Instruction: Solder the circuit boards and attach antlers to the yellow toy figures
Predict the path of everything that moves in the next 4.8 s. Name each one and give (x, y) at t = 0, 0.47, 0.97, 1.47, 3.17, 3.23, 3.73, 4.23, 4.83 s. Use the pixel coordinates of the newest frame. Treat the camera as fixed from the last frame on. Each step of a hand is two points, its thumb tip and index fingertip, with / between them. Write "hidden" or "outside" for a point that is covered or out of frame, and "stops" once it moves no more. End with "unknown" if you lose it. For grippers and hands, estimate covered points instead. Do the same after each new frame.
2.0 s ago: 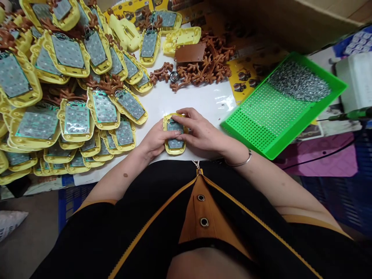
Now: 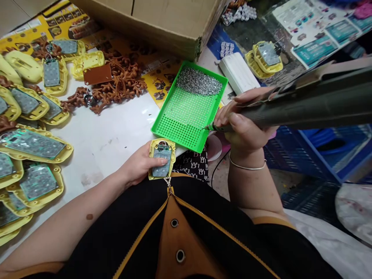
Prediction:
yellow toy shell with fitted circuit board: (162, 159) (162, 159) (159, 161) (162, 167) (162, 166) (162, 166) stops
grey electric screwdriver: (296, 105) (294, 105) (301, 113) hidden (212, 159) (209, 159) (200, 160) (207, 150) (304, 113)
left hand: (173, 162)/(166, 147) (172, 162)/(166, 148) (171, 161)/(165, 150) (173, 169)/(169, 154) (172, 169)/(170, 154) (172, 169)/(170, 154) (171, 169)/(169, 155) (170, 169)/(169, 154) (171, 165)/(166, 152)
right hand: (228, 116)/(234, 102) (225, 118)/(232, 105) (238, 117)/(239, 103) unknown

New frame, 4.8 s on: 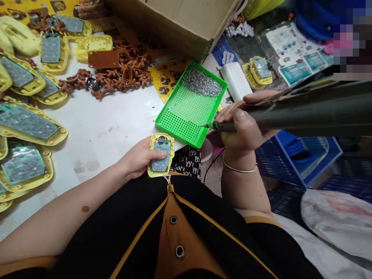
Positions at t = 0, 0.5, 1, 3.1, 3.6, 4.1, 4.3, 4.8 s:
yellow toy shell with fitted circuit board: (161, 155) (161, 155) (135, 138) (107, 151) (102, 156) (96, 156) (101, 157) (108, 161)
grey electric screwdriver: (296, 111) (291, 104) (248, 140) (225, 97) stops
brown plastic antlers: hidden hidden hidden hidden (148, 84) (115, 135) (128, 144) (122, 122)
left hand: (171, 157)/(166, 145) (173, 155)/(167, 144) (145, 138)/(142, 127) (116, 148)/(113, 136) (108, 153)/(109, 142) (100, 154)/(103, 137) (105, 156)/(107, 139) (115, 159)/(114, 144)
right hand: (233, 112)/(242, 102) (228, 108)/(236, 99) (237, 128)/(234, 127) unknown

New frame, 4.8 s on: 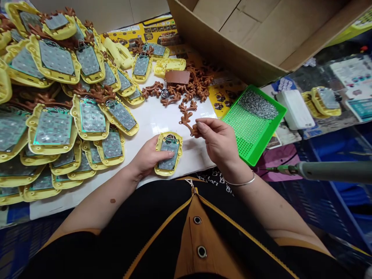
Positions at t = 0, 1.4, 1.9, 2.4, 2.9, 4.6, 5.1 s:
yellow toy shell with fitted circuit board: (168, 154) (167, 157) (169, 158) (169, 159) (169, 158) hidden outside
brown plastic antlers: (189, 124) (176, 129) (181, 133) (176, 137) (177, 136) hidden outside
left hand: (179, 154)/(172, 142) (176, 158)/(175, 146) (179, 162)/(177, 150) (179, 163)/(176, 153) (178, 160)/(177, 149) unknown
right hand: (195, 125)/(194, 122) (182, 137)/(184, 139) (177, 136)/(174, 128) (174, 140)/(172, 135) (182, 137)/(177, 134) (180, 112)/(177, 111) (178, 100)/(177, 103)

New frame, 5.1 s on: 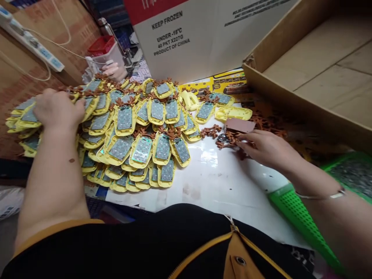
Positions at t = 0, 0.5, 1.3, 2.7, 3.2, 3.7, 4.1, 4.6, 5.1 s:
empty yellow toy shell: (233, 113) (226, 109) (238, 137) (191, 162) (223, 202) (216, 195) (213, 191) (213, 195) (217, 198)
brown-backed circuit board: (240, 126) (240, 126) (218, 162) (201, 189) (252, 230) (225, 210) (224, 209) (221, 213) (225, 216)
small round speaker: (222, 139) (222, 139) hidden (208, 162) (221, 174) (210, 169) (210, 167) (213, 172) (208, 161)
right hand: (237, 141)/(233, 142) (230, 109)/(241, 99) (250, 136)/(240, 120) (214, 169)/(209, 167) (233, 192)/(231, 192) (222, 177)/(216, 173) (224, 177)/(217, 173) (222, 181)/(219, 178) (225, 186)/(225, 176)

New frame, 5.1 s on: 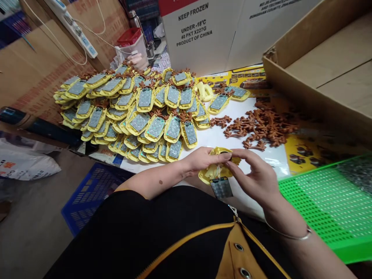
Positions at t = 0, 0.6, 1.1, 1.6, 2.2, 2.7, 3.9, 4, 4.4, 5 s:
empty yellow toy shell: (216, 165) (208, 144) (213, 167) (212, 164) (214, 168) (218, 170) (218, 163) (218, 163) (214, 163) (215, 162)
brown-backed circuit board: (221, 188) (250, 152) (244, 152) (245, 159) (252, 161) (245, 154) (223, 164) (223, 164) (219, 164) (216, 163)
small round speaker: (218, 144) (214, 134) (223, 159) (218, 154) (222, 160) (224, 158) hidden hidden (217, 149) (217, 149)
left hand: (235, 153)/(233, 158) (228, 133)/(218, 134) (237, 171)/(226, 161) (230, 160)/(220, 156) (223, 165)/(224, 159) (226, 164)/(226, 159) (227, 159)/(224, 154) (227, 158)/(223, 154) (219, 161)/(220, 154) (226, 159)/(223, 156)
right hand: (227, 164)/(227, 154) (245, 158)/(249, 153) (248, 150)/(252, 143) (252, 161)/(256, 163) (259, 157)/(268, 168) (251, 155)/(254, 161) (227, 175)/(222, 175) (228, 175)/(223, 175) (226, 176)/(220, 176) (220, 175)/(214, 175)

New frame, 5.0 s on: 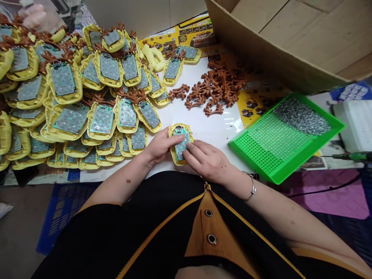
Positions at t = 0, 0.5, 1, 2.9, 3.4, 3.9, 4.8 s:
grey electric screwdriver: (356, 157) (356, 157) (356, 157) (356, 157) hidden outside outside
empty yellow toy shell: (180, 143) (180, 144) (186, 146) (210, 154) (227, 163) stops
brown-backed circuit board: (181, 144) (181, 147) (187, 147) (208, 156) (225, 164) stops
small round speaker: (179, 129) (179, 131) hidden (216, 141) hidden hidden hidden
left hand: (189, 137)/(187, 134) (187, 140)/(186, 133) (195, 147)/(194, 134) (224, 157)/(216, 145) (244, 169)/(232, 155) (247, 169)/(233, 155) (242, 168)/(237, 157)
right hand: (187, 155)/(184, 156) (183, 160)/(181, 135) (183, 158)/(185, 130) unknown

